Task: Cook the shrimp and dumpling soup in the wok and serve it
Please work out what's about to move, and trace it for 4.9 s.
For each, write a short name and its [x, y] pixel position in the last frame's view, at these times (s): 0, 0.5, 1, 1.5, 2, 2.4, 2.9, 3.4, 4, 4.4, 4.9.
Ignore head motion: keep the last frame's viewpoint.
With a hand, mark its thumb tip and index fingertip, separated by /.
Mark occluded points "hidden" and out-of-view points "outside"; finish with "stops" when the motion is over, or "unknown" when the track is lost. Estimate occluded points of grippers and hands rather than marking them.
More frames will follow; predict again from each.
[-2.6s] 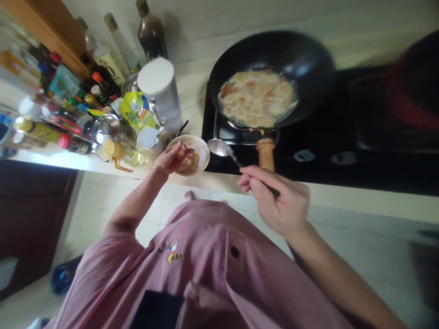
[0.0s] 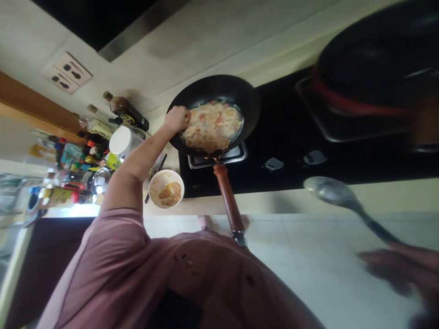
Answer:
metal spoon with black handle: hidden hidden hidden [175, 184] [180, 181] [178, 190] [189, 196] [185, 198] [175, 190] [164, 190] [173, 190]
lump of minced filling: hidden hidden hidden hidden hidden hidden hidden [174, 198] [167, 187] stops
left hand: [183, 126]/[187, 124] [184, 126]/[186, 126] [178, 140]/[181, 138] [170, 197]/[170, 191] [179, 206]/[174, 195] [179, 206]/[174, 195] [178, 207]/[175, 197] [177, 206]/[172, 195] [174, 196]/[174, 179] [172, 191]/[175, 186] [173, 192]/[172, 188]

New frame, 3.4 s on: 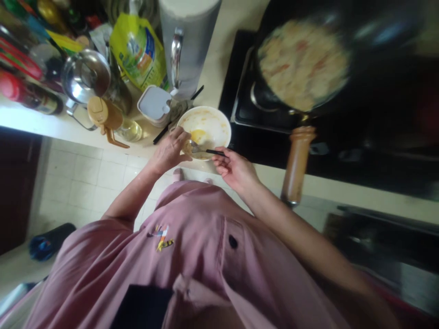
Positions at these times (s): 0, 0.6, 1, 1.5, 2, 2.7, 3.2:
metal spoon with black handle: [205, 151] [225, 136] [224, 131] [278, 132] [300, 141] [285, 147] [289, 146]
lump of minced filling: [189, 147] [202, 129] [197, 131] [187, 131] [188, 132] [189, 127] [184, 130]
left hand: [189, 158]/[189, 143] [204, 144]/[203, 122] [205, 137]/[202, 132] [193, 139]/[193, 135] [195, 135]/[192, 134] [197, 138]/[193, 123] [195, 129]/[185, 127]
right hand: [220, 152]/[217, 151] [243, 146]/[231, 143] [233, 167]/[219, 160] [286, 178]/[282, 164] [304, 184]/[302, 171] [295, 185]/[290, 170] [301, 187]/[296, 173]

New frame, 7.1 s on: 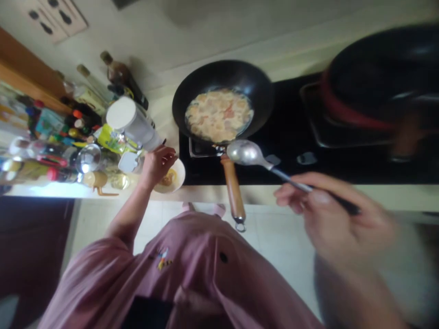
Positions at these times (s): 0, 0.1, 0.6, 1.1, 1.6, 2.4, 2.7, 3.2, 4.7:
metal spoon with black handle: [269, 166] [233, 154] [169, 179] [175, 183] [184, 171] [173, 176] [184, 170] [175, 184] [177, 167]
lump of minced filling: hidden hidden hidden hidden hidden [167, 183] [167, 183] [160, 182] [159, 169]
left hand: [175, 152]/[177, 152] [168, 163]/[173, 161] [168, 186]/[167, 174] [169, 188]/[171, 177] [166, 188]/[168, 177] [169, 188]/[167, 178] [169, 189]/[167, 178] [166, 188]/[166, 178] [167, 170]/[165, 167]
right hand: [307, 186]/[292, 174] [254, 176]/[239, 168] [175, 188]/[170, 189] [183, 181]/[179, 181] [191, 178]/[187, 177] [182, 187]/[178, 186] [192, 182]/[189, 180] [185, 182]/[186, 184] [195, 193]/[181, 182]

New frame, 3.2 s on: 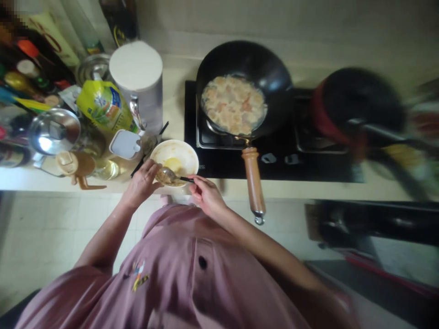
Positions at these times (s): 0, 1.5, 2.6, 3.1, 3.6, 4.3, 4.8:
metal spoon with black handle: [178, 177] [212, 159] [198, 168] [193, 170] [211, 164] [245, 165] [275, 164]
lump of minced filling: [161, 175] [169, 159] hidden [175, 159] [160, 162] [163, 165] [168, 165]
left hand: [161, 182]/[163, 170] [176, 161]/[169, 157] [184, 169]/[188, 164] [162, 152]/[176, 155] [167, 159]/[161, 160] [164, 168]/[165, 170] [175, 173]/[169, 167]
right hand: [192, 177]/[189, 178] [231, 192]/[218, 179] [215, 162]/[207, 165] [204, 184]/[193, 181] [230, 181]/[218, 174] [267, 191]/[253, 183] [306, 188]/[287, 180]

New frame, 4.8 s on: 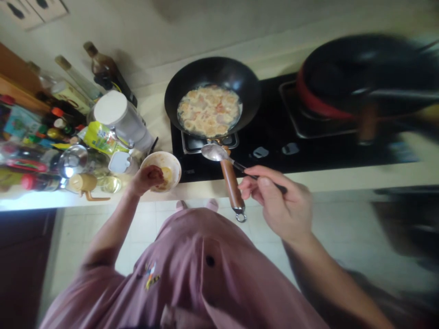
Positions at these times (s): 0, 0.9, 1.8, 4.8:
metal spoon with black handle: [230, 160] [248, 120] [235, 122] hidden
left hand: [165, 181]/[161, 176] [164, 180]/[160, 177] [170, 173]/[167, 171] [151, 191]/[153, 200]
right hand: [259, 178]/[244, 173] [259, 129]/[248, 128] [243, 127]/[236, 127] unknown

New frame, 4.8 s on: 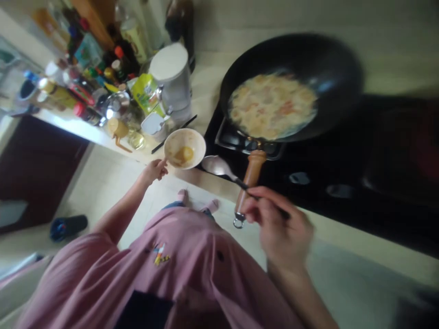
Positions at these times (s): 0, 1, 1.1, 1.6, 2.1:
white bowl: [185, 149] [131, 183] [113, 182] [96, 192] [56, 171]
metal spoon with black handle: hidden [139, 179] [124, 175] [100, 186] [58, 165]
left hand: [168, 159]/[166, 167] [132, 199]/[138, 186] [119, 199]/[123, 185] [107, 202]/[106, 196] [68, 178]/[64, 181]

